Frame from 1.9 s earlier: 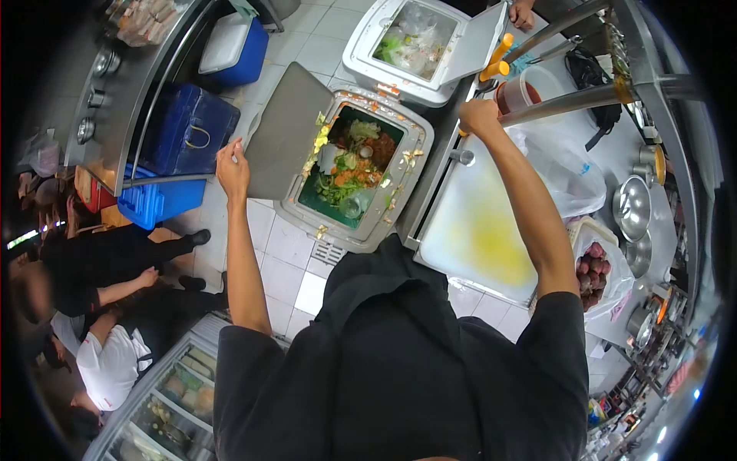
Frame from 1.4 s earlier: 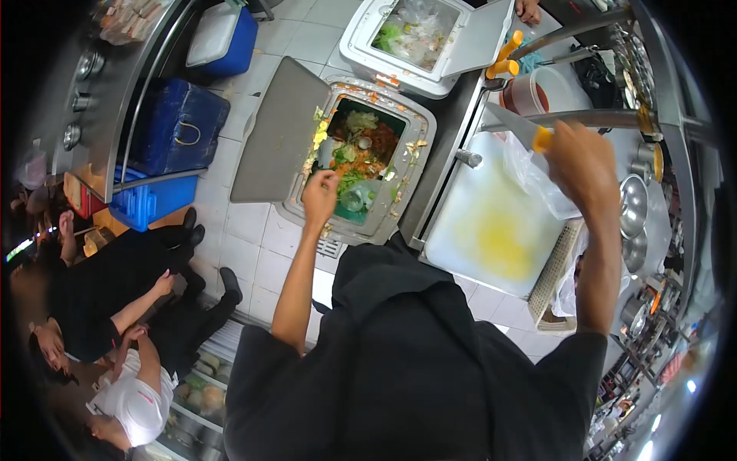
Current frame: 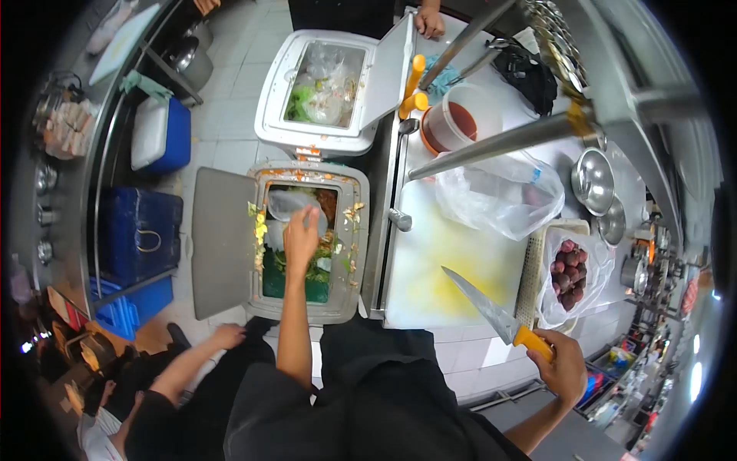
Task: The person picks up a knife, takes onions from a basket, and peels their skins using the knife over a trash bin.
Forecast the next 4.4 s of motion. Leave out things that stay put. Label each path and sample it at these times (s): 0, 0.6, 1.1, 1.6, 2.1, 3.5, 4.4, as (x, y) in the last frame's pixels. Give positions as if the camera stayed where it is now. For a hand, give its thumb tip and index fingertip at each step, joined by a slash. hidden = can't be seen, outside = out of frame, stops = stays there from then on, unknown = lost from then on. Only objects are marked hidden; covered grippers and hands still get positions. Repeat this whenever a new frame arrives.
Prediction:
large knife with yellow handle: (495, 315) (497, 329) (476, 315) (473, 308) (511, 303) (420, 270) (416, 276)
small clear plastic scrap: (295, 209) (390, 85) hidden hidden hidden hidden hidden
red onion: hidden hidden hidden (557, 275) (545, 294) (404, 309) (384, 293)
left hand: (315, 207)/(308, 204) (389, 147)/(377, 134) (579, 279)/(579, 269) (560, 292)/(563, 271) (561, 277)/(555, 270) (398, 285)/(410, 302) (398, 255)/(399, 284)
right hand: (529, 355)/(539, 333) (512, 354)/(520, 343) (484, 334)/(483, 340) (481, 316)/(475, 322) (511, 322)/(498, 315) (398, 326)/(442, 300) (407, 325)/(430, 296)

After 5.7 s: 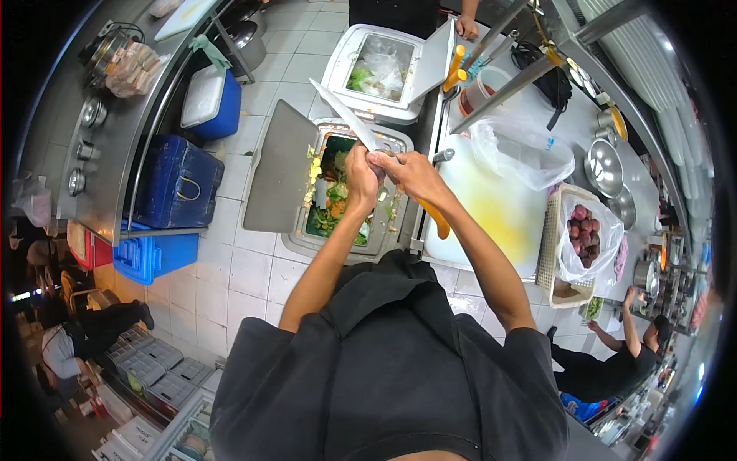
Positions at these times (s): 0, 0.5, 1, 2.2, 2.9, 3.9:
large knife with yellow handle: (365, 136) (358, 144) (372, 119) (348, 142) (380, 128) (372, 138)
red onion: (375, 168) (378, 164) (370, 165) (344, 175) (341, 166) (343, 167)
left hand: (362, 139)/(379, 146) (355, 143)/(374, 150) (357, 140)/(369, 147) (331, 157)/(342, 156) (337, 151)/(344, 146) (320, 151)/(347, 149)
right hand: (373, 152)/(395, 179) (369, 167)/(400, 158) (379, 148)/(392, 147) (344, 181)/(379, 162) (364, 168)/(370, 160) (353, 182)/(382, 170)

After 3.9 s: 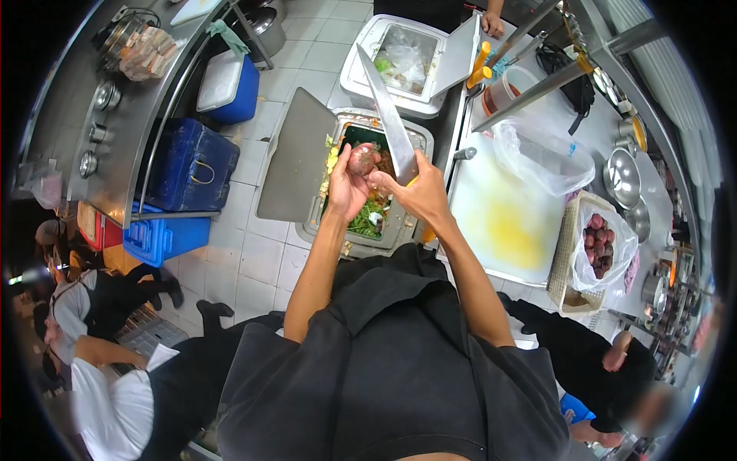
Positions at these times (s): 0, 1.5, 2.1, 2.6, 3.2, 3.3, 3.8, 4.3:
large knife with yellow handle: (395, 133) (384, 126) (388, 122) (385, 118) (372, 111) (369, 117) (365, 127) (399, 126)
red onion: (363, 160) (386, 160) (388, 155) (386, 152) (384, 147) (385, 150) (387, 159) (368, 126)
left hand: (340, 142)/(368, 142) (384, 134)/(392, 153) (375, 132)/(391, 140) (371, 123)/(390, 128) (360, 119)/(371, 132) (361, 120)/(376, 131) (372, 124)/(386, 119) (344, 116)/(379, 117)
right hand: (373, 176)/(403, 166) (385, 161)/(418, 146) (383, 154)/(415, 156) (383, 148)/(405, 153) (374, 145)/(407, 139) (374, 150)/(407, 143) (377, 162)/(406, 152) (397, 160)/(415, 160)

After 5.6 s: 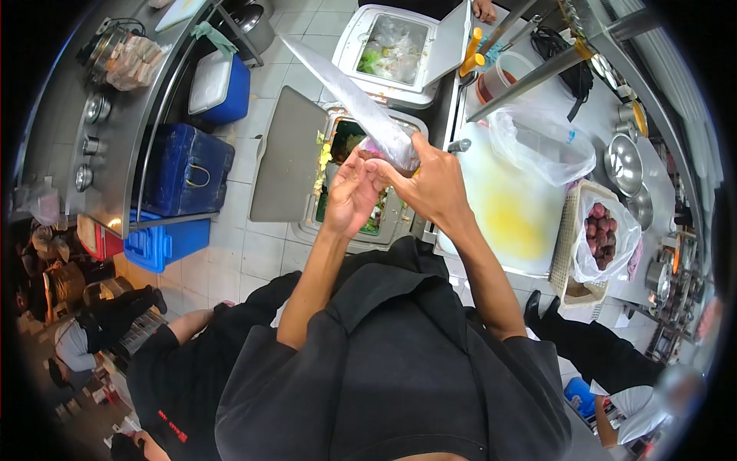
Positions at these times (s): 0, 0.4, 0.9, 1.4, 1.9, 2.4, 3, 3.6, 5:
large knife with yellow handle: (378, 123) (379, 121) (377, 119) (401, 111) (398, 111) (402, 106) (394, 117) (379, 124) (361, 141)
red onion: (371, 153) (372, 150) (372, 150) (381, 142) (382, 150) (383, 147) (346, 148) (356, 159) (356, 168)
left hand: (358, 160)/(373, 143) (359, 158)/(371, 134) (366, 156)/(370, 130) (376, 150)/(368, 125) (384, 154)/(380, 122) (388, 156)/(381, 126) (345, 150)/(341, 128) (344, 156)/(355, 135) (351, 178)/(354, 141)
right hand: (371, 164)/(412, 157) (374, 161)/(414, 154) (388, 153)/(413, 158) (388, 153)/(424, 153) (398, 140)/(413, 145) (403, 139)/(416, 139) (394, 139)/(410, 149) (392, 138)/(405, 154) (361, 183)/(405, 172)

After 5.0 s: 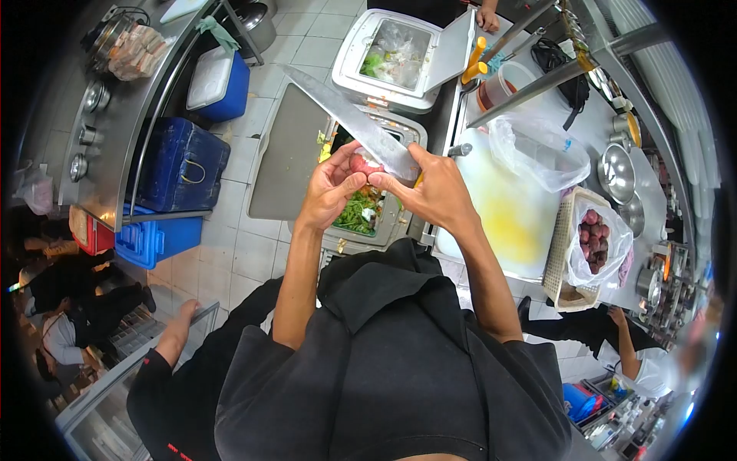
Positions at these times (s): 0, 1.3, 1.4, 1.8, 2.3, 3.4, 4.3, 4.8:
large knife with yellow handle: (373, 138) (382, 132) (384, 127) (368, 138) (367, 139) (369, 139) (390, 141) (400, 135)
red onion: (365, 165) (375, 177) (373, 173) (374, 175) (374, 179) (369, 176) (386, 178) (384, 164)
left hand: (361, 175)/(363, 139) (373, 158)/(385, 156) (372, 153)/(385, 154) (363, 147)/(382, 159) (365, 145)/(387, 159) (362, 148)/(371, 160) (378, 148)/(392, 158) (372, 142)/(392, 147)
right hand: (372, 178)/(413, 172) (390, 160)/(411, 165) (394, 156)/(415, 164) (380, 180)/(415, 161) (391, 171)/(411, 167) (386, 175)/(414, 159) (401, 173)/(427, 174) (409, 160)/(415, 182)

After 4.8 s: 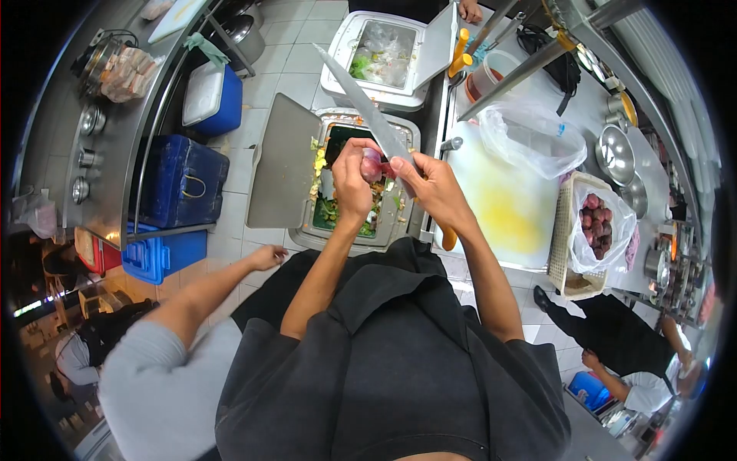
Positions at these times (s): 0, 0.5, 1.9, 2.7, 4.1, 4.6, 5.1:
large knife with yellow handle: (383, 135) (376, 145) (387, 144) (422, 125) (459, 192) (440, 159) (379, 149)
red onion: (370, 165) (367, 159) (378, 177) (359, 183) (527, 140) stops
red onion: hidden hidden hidden hidden (601, 232) (395, 167) (367, 173)
left hand: (356, 144)/(376, 147) (354, 143)/(366, 142) (361, 145)/(388, 168) (337, 158)/(371, 165) (601, 242)/(604, 223) (373, 145)/(404, 150) (347, 155)/(371, 156)
right hand: (394, 158)/(403, 180) (390, 165)/(392, 192) (392, 184)/(404, 162) (393, 155)/(410, 141) (461, 219)/(458, 214) (433, 180)/(439, 190) (365, 187)/(410, 169)

